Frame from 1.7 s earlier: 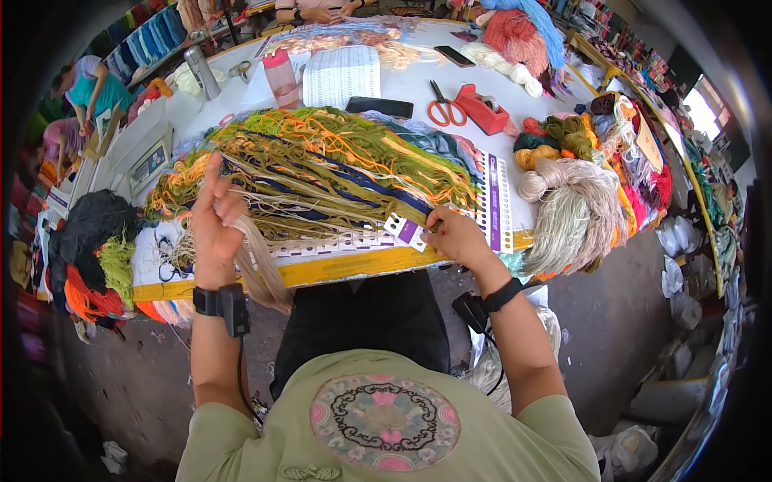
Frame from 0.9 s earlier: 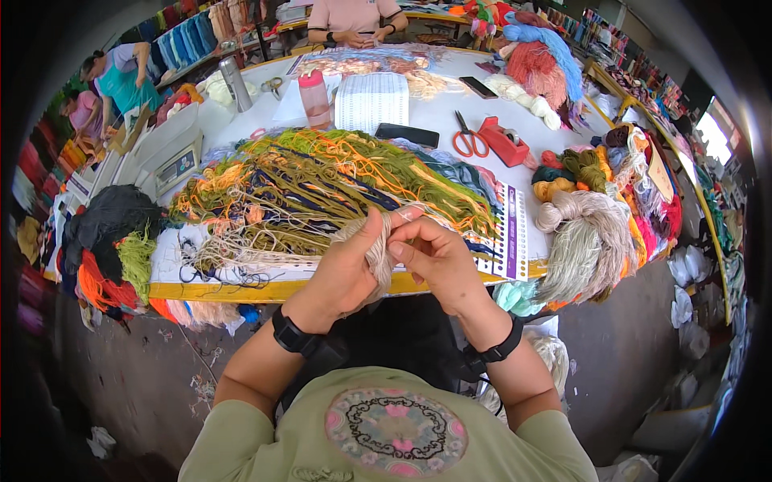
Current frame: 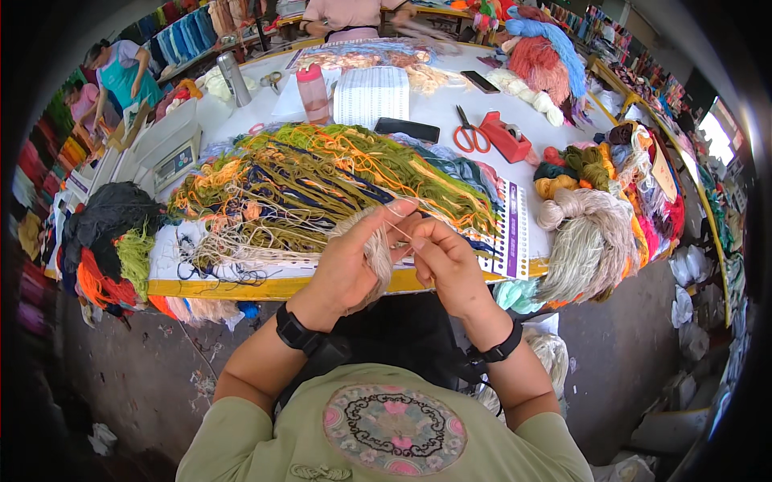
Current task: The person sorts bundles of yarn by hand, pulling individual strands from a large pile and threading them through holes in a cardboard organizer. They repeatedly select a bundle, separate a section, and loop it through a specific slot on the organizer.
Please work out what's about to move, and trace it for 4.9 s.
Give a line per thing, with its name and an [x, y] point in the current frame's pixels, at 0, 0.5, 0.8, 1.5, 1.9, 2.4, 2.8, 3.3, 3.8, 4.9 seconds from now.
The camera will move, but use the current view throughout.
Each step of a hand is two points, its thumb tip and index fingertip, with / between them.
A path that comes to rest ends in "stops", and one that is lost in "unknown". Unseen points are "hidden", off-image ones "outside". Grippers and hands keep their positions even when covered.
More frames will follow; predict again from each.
beige yarn bundle: [378, 248] [347, 262] [240, 260] [419, 246] [426, 240] [422, 242] [413, 232] [431, 246] [362, 252] [401, 243]
white and purple organizer card: hidden [432, 252] [432, 252] [459, 257] [466, 256] [455, 259] [446, 261] [457, 260] [438, 256] hidden
left hand: [377, 208]/[409, 205] [339, 197]/[354, 190] [221, 191]/[227, 187] [454, 262]/[450, 267] [458, 259]/[453, 264] [451, 255]/[452, 264] [441, 241]/[445, 246] [461, 268]/[463, 271] [364, 201]/[361, 210] [424, 238]/[443, 234]
right hand: [414, 242]/[412, 241] [479, 250]/[475, 253] [632, 336]/[633, 338] [479, 250]/[478, 251] [476, 252]/[475, 254] [458, 254]/[461, 254] [458, 258]/[460, 258] [457, 253]/[457, 248] [463, 239]/[455, 253] [422, 262]/[421, 258]

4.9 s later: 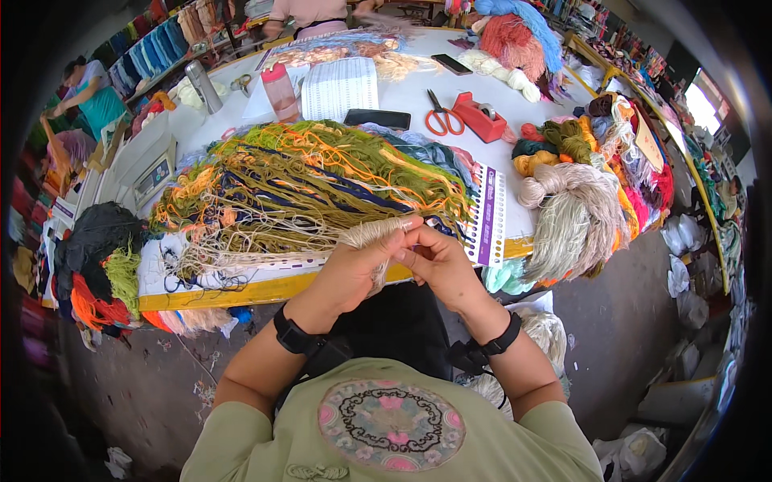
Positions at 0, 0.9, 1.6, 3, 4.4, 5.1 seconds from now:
beige yarn bundle: [373, 236] [373, 241] [373, 242] [366, 245] [343, 248] [267, 276]
left hand: [395, 229]/[417, 223] [398, 234]/[416, 233] [397, 237]/[410, 233] [389, 240]/[403, 238] [363, 243]/[379, 238] [231, 226]/[244, 221]
right hand: [397, 254]/[397, 250] [404, 256]/[402, 258] [407, 254]/[406, 256] [401, 257]/[400, 260] [377, 258]/[377, 260] [597, 264]/[591, 267]

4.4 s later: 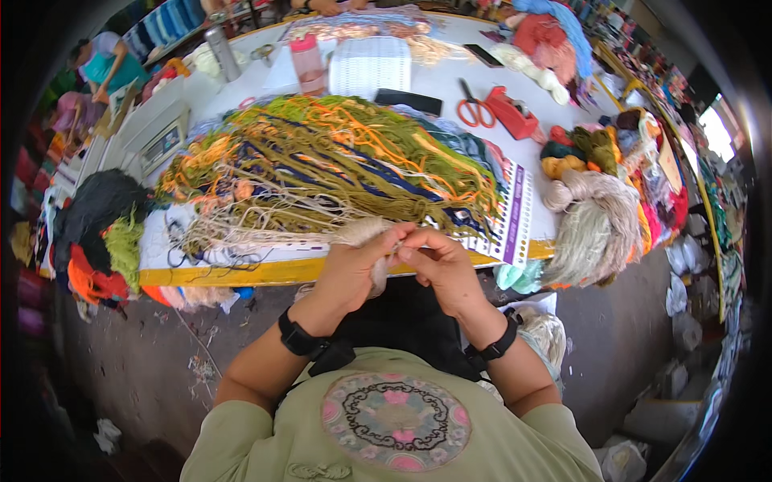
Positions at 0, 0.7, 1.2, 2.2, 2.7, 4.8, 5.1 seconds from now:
beige yarn bundle: [368, 235] [281, 259] [416, 225] [443, 223] [439, 218] [440, 227] [442, 229]
white and purple organizer card: hidden [434, 240] [434, 240] [468, 235] [465, 240] hidden hidden
left hand: [390, 232]/[406, 227] [244, 203]/[258, 198] [438, 209]/[451, 210] [468, 237]/[470, 241] [464, 226]/[463, 226] [470, 220]/[485, 219] [465, 216]/[482, 217]
right hand: [404, 248]/[403, 250] [612, 272]/[606, 275] [491, 232]/[489, 231] [479, 236]/[481, 236] [480, 238]/[479, 237] [463, 244]/[459, 240] [475, 244]/[470, 243]

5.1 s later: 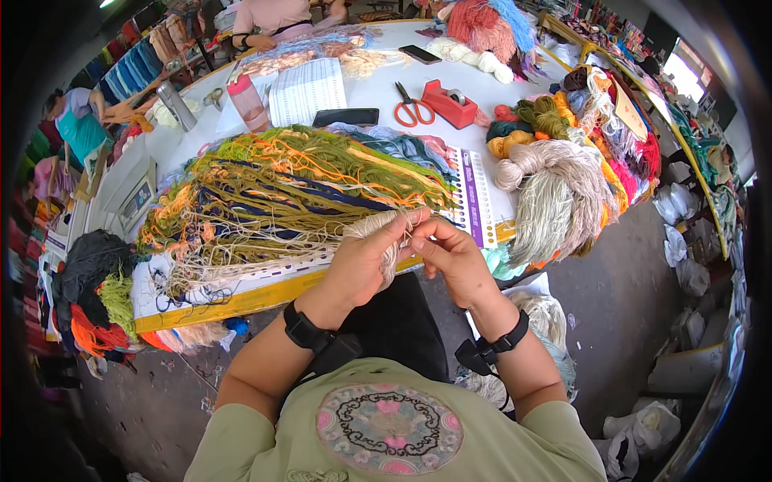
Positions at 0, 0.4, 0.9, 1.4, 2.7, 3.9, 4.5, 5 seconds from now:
beige yarn bundle: [381, 234] [357, 245] [287, 239] [409, 227] [407, 220] [416, 224] [406, 222] [422, 223]
left hand: [398, 217]/[423, 214] [365, 202]/[387, 199] [281, 170]/[291, 164] [442, 235]/[440, 245] [438, 229]/[439, 236] [445, 234]/[447, 237] [438, 228]/[437, 240] [444, 227]/[449, 230]
right hand: [416, 242]/[413, 243] [478, 226]/[475, 225] [599, 216]/[594, 214] [461, 235]/[463, 232] [453, 232]/[456, 234] stops

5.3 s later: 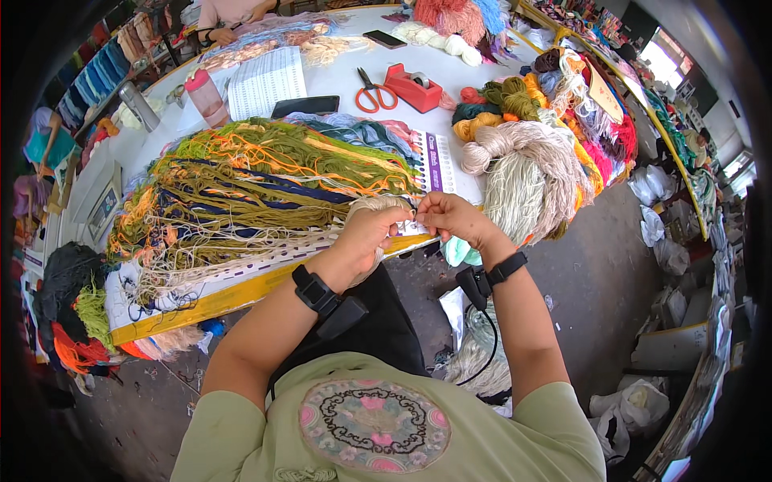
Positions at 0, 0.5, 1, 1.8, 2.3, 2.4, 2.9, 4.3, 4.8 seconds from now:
beige yarn bundle: [378, 208] [382, 213] [380, 215] [369, 212] [391, 205] [388, 206] [394, 212] [197, 270] [286, 222]
left hand: [407, 212]/[402, 223] [412, 224]/[415, 230] [405, 218]/[416, 223] [390, 212]/[406, 197] [417, 215]/[423, 217] [417, 216]/[423, 221] [424, 229]/[425, 237] [175, 218]/[178, 212] [294, 196]/[323, 188]

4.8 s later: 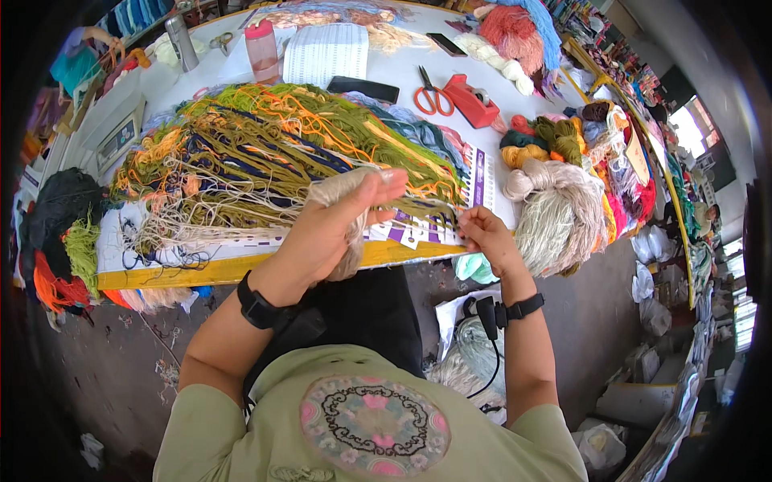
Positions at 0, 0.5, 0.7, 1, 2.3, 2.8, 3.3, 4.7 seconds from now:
beige yarn bundle: [350, 202] [395, 214] [395, 214] [353, 220] [434, 213] [437, 222] [444, 220] [392, 217]
left hand: [371, 179]/[395, 178] [421, 201]/[444, 204] [415, 197]/[439, 202] [355, 166]/[376, 163] [459, 234]/[460, 239] [460, 214]/[465, 216] [466, 238]/[465, 241] [414, 199]/[426, 210]
right hand: [462, 220]/[461, 222] [415, 245]/[414, 240] [422, 247]/[421, 245] [536, 235]/[532, 236] [467, 232]/[468, 232] [467, 231]/[466, 230] [476, 229]/[469, 220] [466, 224]/[464, 223]

